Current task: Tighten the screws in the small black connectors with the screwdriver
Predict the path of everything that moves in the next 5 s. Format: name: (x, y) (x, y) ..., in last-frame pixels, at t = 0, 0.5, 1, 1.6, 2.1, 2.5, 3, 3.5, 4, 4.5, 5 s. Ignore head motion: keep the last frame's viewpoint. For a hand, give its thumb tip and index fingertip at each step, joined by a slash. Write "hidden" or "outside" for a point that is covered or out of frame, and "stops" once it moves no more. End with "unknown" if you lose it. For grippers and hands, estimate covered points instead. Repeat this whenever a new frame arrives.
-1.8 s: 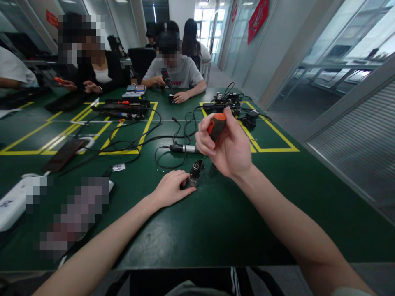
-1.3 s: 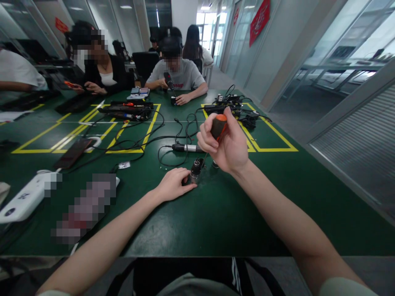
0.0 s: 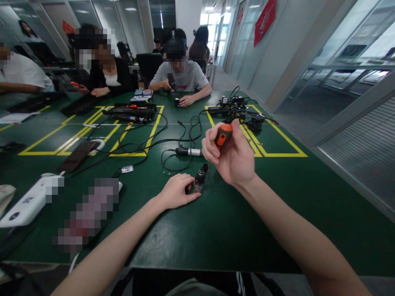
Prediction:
right hand: (235, 104)/(216, 137) (229, 104)/(213, 134) (230, 102)/(216, 129) (230, 107)/(217, 136) (235, 110)/(218, 141) (240, 110)/(220, 141) (234, 107)/(217, 135) (230, 110)/(217, 133) (230, 112)/(213, 142) (226, 110)/(213, 135) (227, 110)/(214, 130)

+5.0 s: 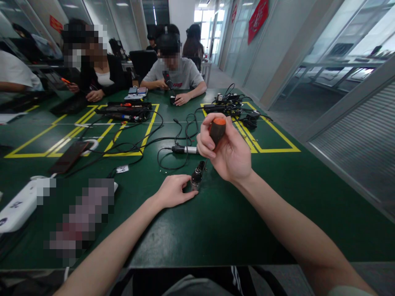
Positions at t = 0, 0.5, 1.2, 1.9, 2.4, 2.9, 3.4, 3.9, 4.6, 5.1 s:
right hand: (222, 106)/(210, 126) (230, 103)/(216, 129) (228, 103)/(211, 134) (225, 107)/(208, 132) (229, 113)/(212, 131) (223, 104)/(206, 134) (220, 111)/(208, 132) (226, 107)/(208, 136) (221, 116)/(205, 134) (221, 115)/(205, 135)

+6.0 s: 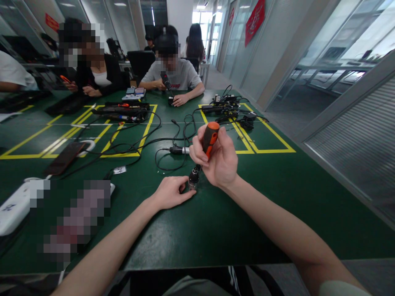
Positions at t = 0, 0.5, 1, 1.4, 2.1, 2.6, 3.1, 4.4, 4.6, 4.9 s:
right hand: (220, 114)/(202, 142) (221, 114)/(206, 140) (222, 113)/(203, 145) (223, 111)/(206, 143) (222, 110)/(205, 143) (218, 118)/(205, 140) (216, 123)/(205, 138) stops

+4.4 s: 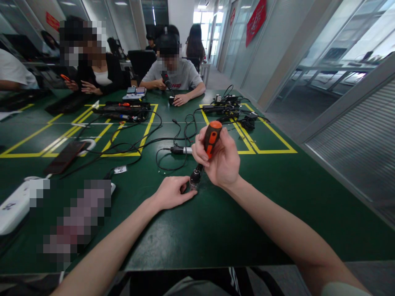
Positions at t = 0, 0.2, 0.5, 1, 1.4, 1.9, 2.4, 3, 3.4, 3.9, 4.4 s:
right hand: (221, 122)/(202, 140) (222, 122)/(202, 139) (220, 125)/(203, 139) (214, 130)/(205, 135) (214, 130)/(205, 135) (214, 132)/(201, 137) (215, 131)/(199, 139) (214, 131)/(201, 136) (215, 130)/(200, 138) stops

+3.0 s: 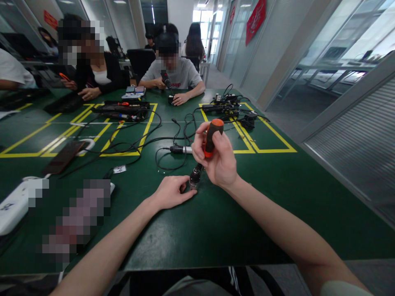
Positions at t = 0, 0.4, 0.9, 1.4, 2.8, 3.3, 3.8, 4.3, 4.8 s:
right hand: (213, 130)/(201, 136) (215, 129)/(200, 137) (215, 128)/(201, 134) (215, 126)/(202, 133) (227, 110)/(203, 133) (233, 114)/(208, 136) (229, 118)/(212, 132) (230, 111)/(208, 137) (224, 118)/(210, 135)

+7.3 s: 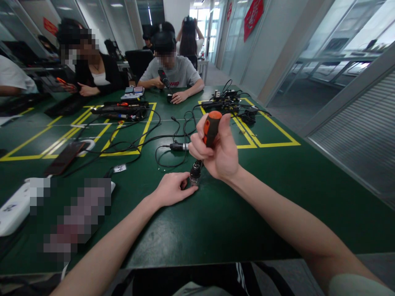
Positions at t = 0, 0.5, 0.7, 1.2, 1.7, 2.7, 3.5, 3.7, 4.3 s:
right hand: (225, 99)/(204, 140) (216, 106)/(201, 139) (217, 102)/(199, 143) (217, 104)/(200, 143) (212, 105)/(197, 140) (221, 102)/(203, 136) (221, 99)/(204, 137) (220, 99)/(203, 134) (222, 106)/(202, 139)

